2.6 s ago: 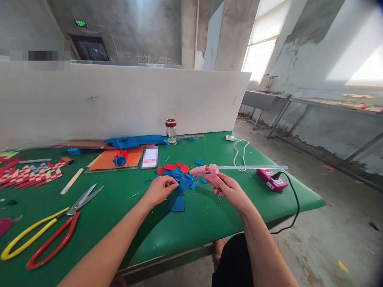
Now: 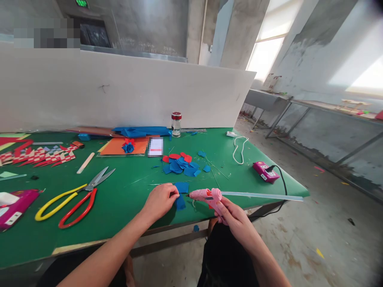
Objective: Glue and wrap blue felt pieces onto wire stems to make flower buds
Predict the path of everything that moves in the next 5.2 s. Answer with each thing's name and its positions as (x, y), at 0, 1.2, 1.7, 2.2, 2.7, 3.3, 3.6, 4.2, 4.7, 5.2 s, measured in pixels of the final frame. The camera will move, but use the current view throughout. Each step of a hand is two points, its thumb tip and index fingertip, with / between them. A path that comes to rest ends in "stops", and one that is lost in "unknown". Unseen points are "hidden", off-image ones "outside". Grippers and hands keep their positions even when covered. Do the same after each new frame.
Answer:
large blue felt piece: (182, 187) (188, 171) (185, 178) stops
left hand: (178, 194)/(178, 200) (182, 179)/(184, 183) (182, 197)/(181, 199) (163, 213)/(184, 207) (165, 211)/(184, 208) stops
right hand: (217, 201)/(208, 198) (224, 200)/(215, 198) (220, 205)/(211, 203) (219, 208)/(211, 208) (218, 209)/(211, 212) (214, 209)/(208, 211) (212, 208)/(206, 212) (218, 204)/(210, 206) (215, 208)/(208, 210) (214, 208)/(206, 205)

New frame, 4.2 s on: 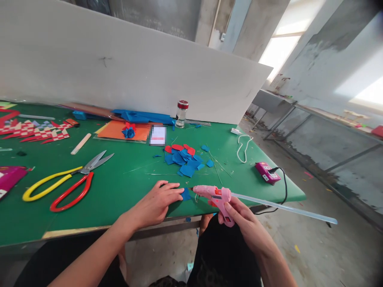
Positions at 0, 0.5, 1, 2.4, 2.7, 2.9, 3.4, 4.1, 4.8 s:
pink hot glue gun: (217, 197) (215, 198) (213, 199) (211, 192) (210, 193) (209, 195) (211, 193) (213, 192) (216, 192)
right hand: (225, 201)/(214, 201) (221, 204)/(212, 205) (220, 205)/(210, 201) (212, 204)/(203, 195) (212, 204)/(204, 199) (211, 205)/(204, 202) (212, 204)/(204, 202) (214, 203)/(205, 197) (217, 202)/(210, 199)

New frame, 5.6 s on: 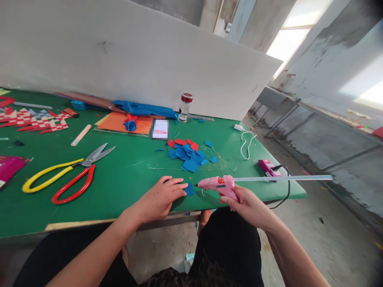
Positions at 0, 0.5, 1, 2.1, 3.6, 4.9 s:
pink hot glue gun: (222, 185) (241, 169) (230, 182) (218, 188) (246, 169) (257, 159)
right hand: (221, 196)/(223, 199) (244, 182)/(231, 175) (227, 194)/(212, 182) (210, 198)/(199, 188) (237, 176)/(235, 180) (254, 162)/(250, 158)

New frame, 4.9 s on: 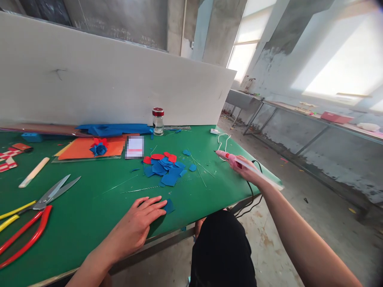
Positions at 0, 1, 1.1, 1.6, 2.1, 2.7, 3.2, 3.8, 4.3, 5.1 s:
pink hot glue gun: (232, 161) (225, 170) stops
left hand: (143, 223)/(167, 215) (142, 222)/(167, 216) (142, 223)/(167, 216) (141, 224)/(167, 215) (151, 190)/(168, 188) (147, 186)/(158, 187) (147, 190)/(159, 190) (126, 169)/(135, 169) (112, 191)/(118, 194) (139, 189)/(146, 193)
right hand: (230, 165)/(227, 161) (224, 176)/(229, 178) (227, 173)/(231, 178) (217, 153)/(219, 153) (195, 161)/(198, 162) (196, 160)/(199, 160) (197, 161)/(199, 158) (195, 160)/(198, 159) (195, 168)/(193, 167) (201, 171)/(202, 171)

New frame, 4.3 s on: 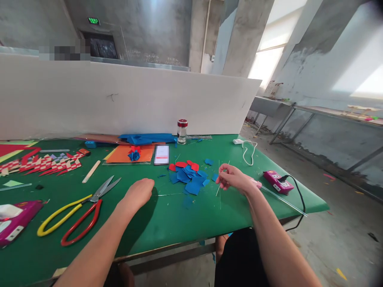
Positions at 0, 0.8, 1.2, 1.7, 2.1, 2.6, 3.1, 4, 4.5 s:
bunch of thin wire stems: (171, 195) (171, 195) (194, 196) (187, 190) (170, 187) (161, 190) (153, 195) (138, 202) (142, 198)
left hand: (145, 191)/(150, 194) (167, 191)/(173, 196) (163, 194)/(169, 197) (158, 193)/(161, 197) (139, 197)/(142, 200) (125, 197)/(130, 202) (119, 201)/(127, 201) (194, 200)/(184, 197) (117, 191)/(116, 196)
right hand: (220, 176)/(217, 175) (224, 180)/(226, 180) (227, 183)/(225, 183) (224, 181)/(226, 179) (221, 181)/(224, 177) unknown

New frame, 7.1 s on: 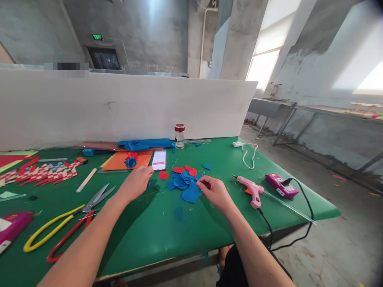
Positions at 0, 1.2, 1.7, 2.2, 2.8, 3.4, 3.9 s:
pink hot glue gun: (252, 189) (252, 189) (252, 189) (252, 189) (252, 189) (250, 191) (266, 195)
bunch of thin wire stems: (111, 207) (121, 204) (118, 205) (120, 202) (111, 205) (104, 209) (103, 210)
left hand: (154, 175)/(155, 178) (175, 176)/(181, 175) (180, 173)/(181, 175) (173, 177)/(173, 182) (163, 175)/(163, 179) (168, 193)/(165, 195) (161, 195)/(160, 197)
right hand: (198, 183)/(197, 188) (211, 191)/(209, 190) (199, 195)/(196, 191) (230, 176)/(227, 179) (270, 193)/(268, 199) (253, 193)/(261, 200) (249, 199)/(246, 188)

